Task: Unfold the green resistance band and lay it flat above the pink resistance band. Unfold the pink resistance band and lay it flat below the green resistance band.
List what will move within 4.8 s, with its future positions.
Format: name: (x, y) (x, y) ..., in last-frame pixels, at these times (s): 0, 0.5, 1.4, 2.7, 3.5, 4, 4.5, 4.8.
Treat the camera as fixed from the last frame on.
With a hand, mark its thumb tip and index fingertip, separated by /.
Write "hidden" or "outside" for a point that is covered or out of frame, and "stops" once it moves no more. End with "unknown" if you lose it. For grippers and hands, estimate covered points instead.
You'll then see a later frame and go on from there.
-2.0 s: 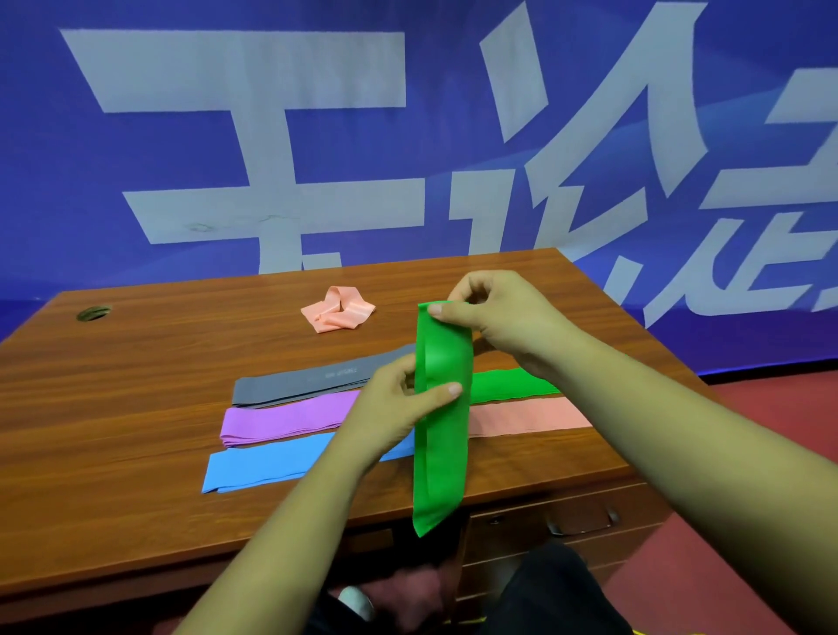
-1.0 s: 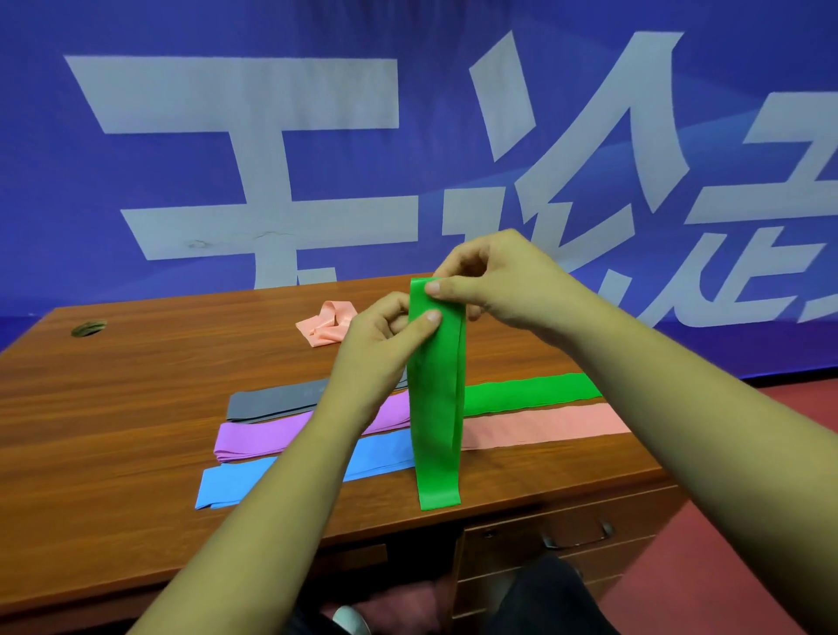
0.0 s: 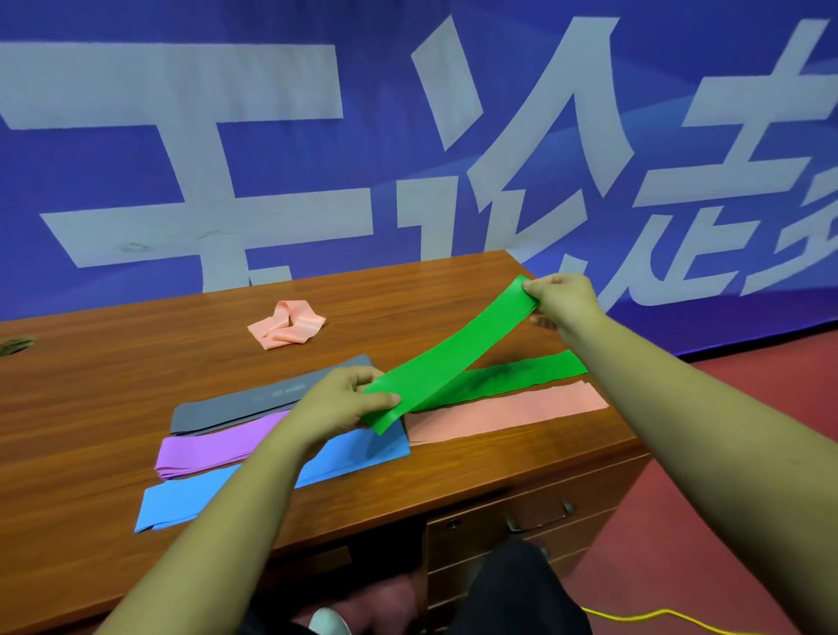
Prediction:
green resistance band: (456, 356) (495, 378) (461, 385) stops
pink resistance band: (287, 325) (287, 325) (287, 325) (284, 295) (338, 412) (372, 402) (374, 362) (388, 363)
left hand: (397, 399)/(397, 396) (405, 371)/(408, 361) (395, 364)/(391, 363) (250, 292)/(252, 285) (334, 353)/(341, 352) (353, 332)/(361, 338) (387, 355)/(388, 352) (394, 383)/(399, 397)
right hand: (528, 282)/(527, 288) (573, 342)/(577, 347) (527, 345)/(530, 339) (319, 262)/(314, 257) (357, 330)/(344, 326) (375, 306)/(360, 291) (354, 259)/(351, 259) (405, 242)/(401, 245)

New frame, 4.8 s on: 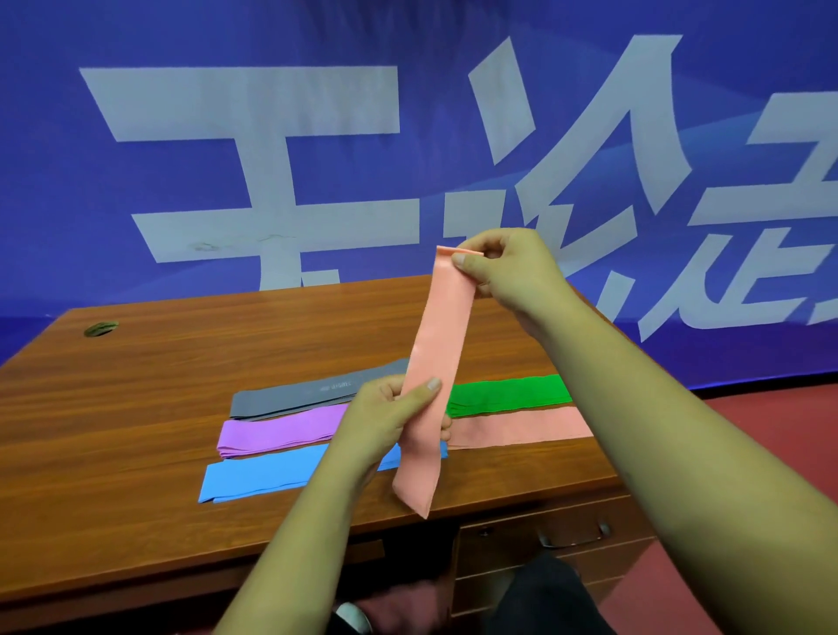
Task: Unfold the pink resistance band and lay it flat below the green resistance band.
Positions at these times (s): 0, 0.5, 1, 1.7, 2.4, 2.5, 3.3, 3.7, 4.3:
pink resistance band: (435, 367) (486, 372) (546, 391) (551, 427) (547, 423) (549, 423) (579, 417) (609, 413) (606, 397)
left hand: (441, 386)/(444, 399) (451, 417)/(454, 417) (458, 408)/(468, 401) (449, 424)/(448, 406) (457, 424)/(442, 411) (456, 421)/(443, 416) (473, 430)/(464, 428) (495, 410)/(489, 409) (553, 408)/(537, 385)
right hand: (459, 254)/(455, 256) (540, 286)/(537, 285) (623, 340)/(624, 342) (616, 395)/(626, 409) (627, 403)/(638, 402) (625, 401)/(631, 403) (534, 442)/(523, 427) (538, 437)/(527, 414) (566, 403)/(561, 396)

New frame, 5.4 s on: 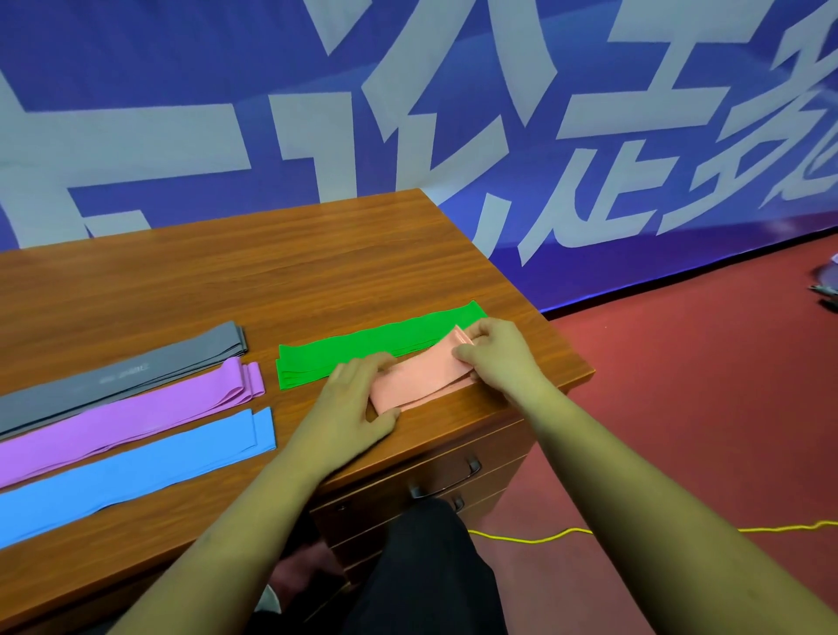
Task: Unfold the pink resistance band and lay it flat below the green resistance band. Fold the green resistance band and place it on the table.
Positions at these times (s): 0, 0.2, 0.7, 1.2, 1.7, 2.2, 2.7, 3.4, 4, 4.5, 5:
green resistance band: (385, 340) (385, 340) (385, 340) (385, 340) (393, 333) (393, 331) (395, 333) (348, 344) (367, 327) (378, 310) (398, 319)
left hand: (400, 408)/(397, 356) (401, 406)/(403, 373) (395, 410)/(401, 386) (332, 372)/(335, 363) (303, 356)/(286, 342) (310, 361)/(292, 348) (305, 356)/(299, 345) (305, 325)/(327, 314) (361, 343)/(354, 309) (379, 344)/(372, 315) (371, 352)/(376, 312)
right hand: (458, 347)/(461, 342) (462, 353)/(465, 343) (467, 358)/(472, 341) (426, 346)/(426, 329) (350, 368)/(356, 351) (342, 364)/(333, 349) (338, 376)/(330, 362) (324, 310)/(333, 325) (353, 291)/(354, 294) (384, 280)/(383, 283) (418, 290)/(418, 290)

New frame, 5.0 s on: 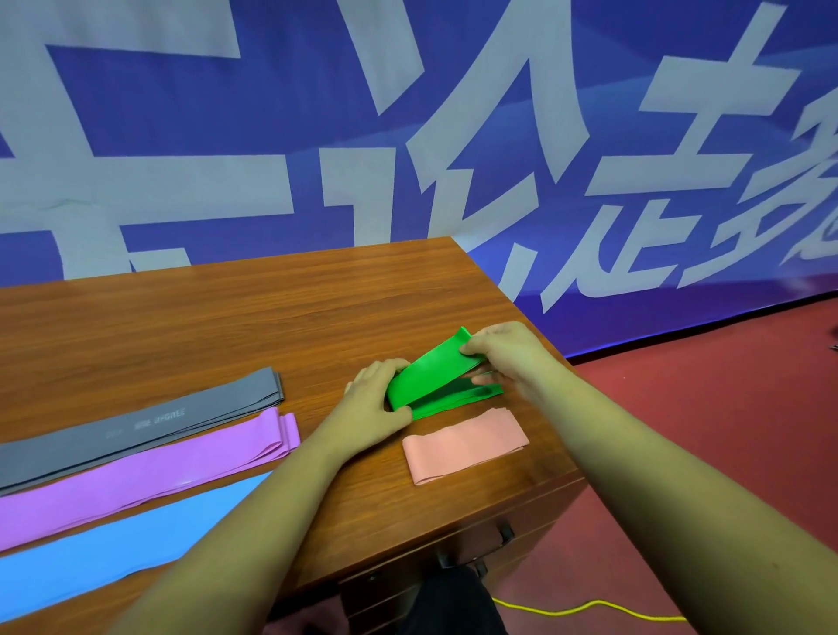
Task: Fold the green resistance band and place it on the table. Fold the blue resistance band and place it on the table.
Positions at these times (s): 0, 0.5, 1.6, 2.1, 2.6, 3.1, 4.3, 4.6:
green resistance band: (435, 372) (444, 381) (448, 387) (461, 378) stops
blue resistance band: (124, 543) (124, 543) (124, 543) (124, 543) (31, 610) (24, 596) outside outside
left hand: (411, 408)/(417, 366) (409, 411)/(413, 390) (421, 407)/(418, 389) (268, 408)/(277, 405) outside outside (14, 587)/(8, 522) (78, 590)/(63, 502)
right hand: (462, 347)/(461, 346) (474, 363)/(479, 366) (484, 373)/(487, 370) (389, 399)/(397, 377) (107, 582)/(131, 541) (57, 616)/(72, 569) (66, 535)/(60, 528) (49, 520)/(48, 499)

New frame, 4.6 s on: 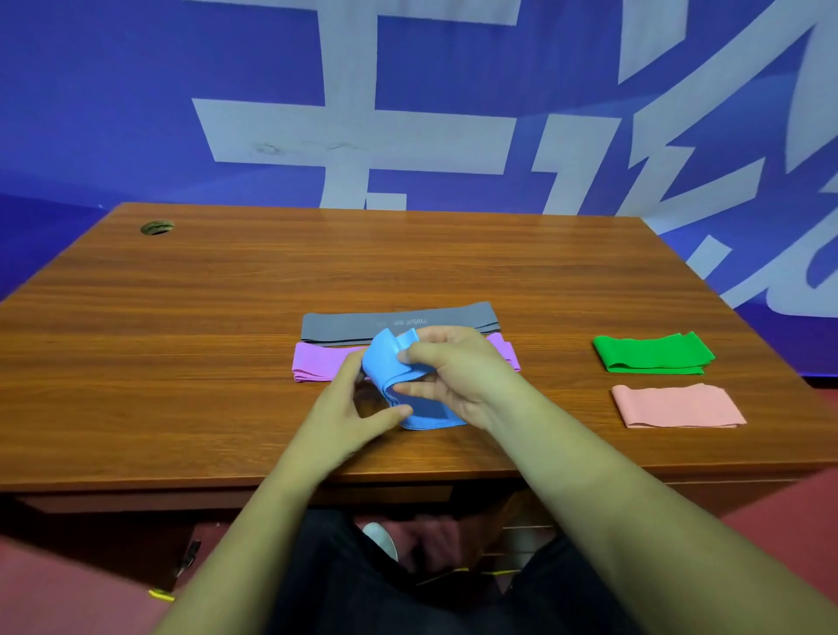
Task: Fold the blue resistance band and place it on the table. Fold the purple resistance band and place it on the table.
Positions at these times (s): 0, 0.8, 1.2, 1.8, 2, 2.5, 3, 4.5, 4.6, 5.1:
blue resistance band: (388, 369) (445, 390) (447, 404) (444, 404) (443, 405) (427, 412) (407, 401) stops
purple resistance band: (334, 363) (334, 363) (334, 363) (334, 363) (334, 363) (334, 363) (417, 352) (373, 330) (381, 332) (362, 325)
left hand: (410, 412)/(393, 354) (409, 431)/(403, 377) (416, 439)/(409, 397) (395, 437)/(399, 408) (396, 433)/(400, 411) (378, 438)/(384, 416) (303, 359)/(287, 361) (384, 351)/(362, 320) (375, 349)/(363, 323) (379, 370)/(365, 311)
right hand: (401, 360)/(393, 348) (470, 365)/(461, 360) (481, 390)/(495, 376) (483, 395)/(488, 371) (483, 400)/(475, 383) (474, 411)/(469, 397) (368, 380)/(375, 358) (377, 300)/(369, 321) (374, 311)/(372, 327) (367, 321)/(366, 318)

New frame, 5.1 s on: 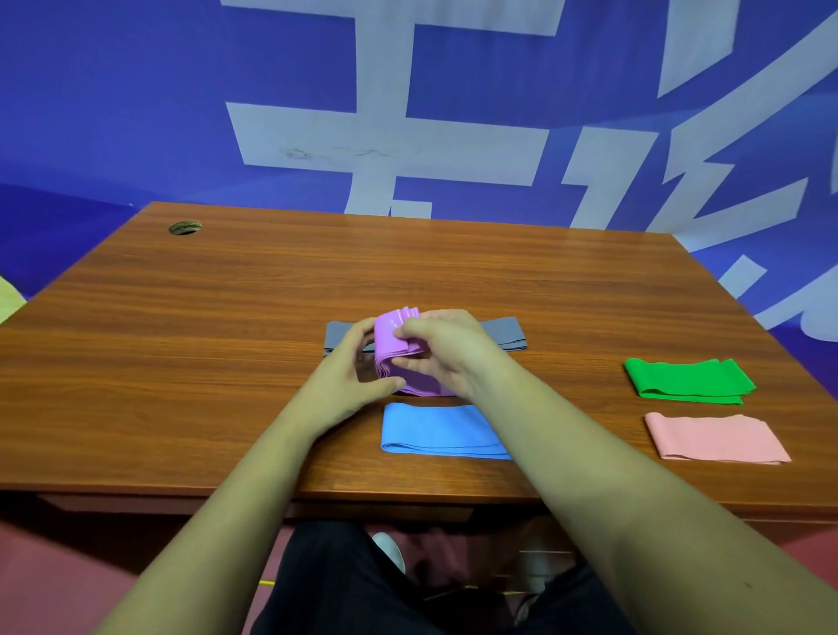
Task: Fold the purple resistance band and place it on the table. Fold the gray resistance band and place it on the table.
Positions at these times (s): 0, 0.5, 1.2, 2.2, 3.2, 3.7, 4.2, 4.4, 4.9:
purple resistance band: (395, 343) (413, 350) (437, 368) (449, 376) stops
gray resistance band: (498, 333) (498, 333) (498, 333) (498, 333) (405, 324) (399, 306) (450, 289) (456, 277) (470, 284)
left hand: (405, 386)/(393, 324) (390, 378)/(384, 337) (406, 392)/(407, 341) (410, 387)/(420, 370) (345, 333)/(320, 347) (401, 300)/(383, 288) (445, 310)/(435, 285) (448, 328)/(440, 289) (439, 324)/(437, 295)
right hand: (395, 335)/(394, 331) (425, 342)/(431, 337) (468, 365)/(482, 363) (491, 376)/(494, 355) (399, 342)/(409, 352) (415, 274)/(403, 299) (450, 299)/(448, 291) (457, 281)/(453, 276) (487, 295)/(483, 291)

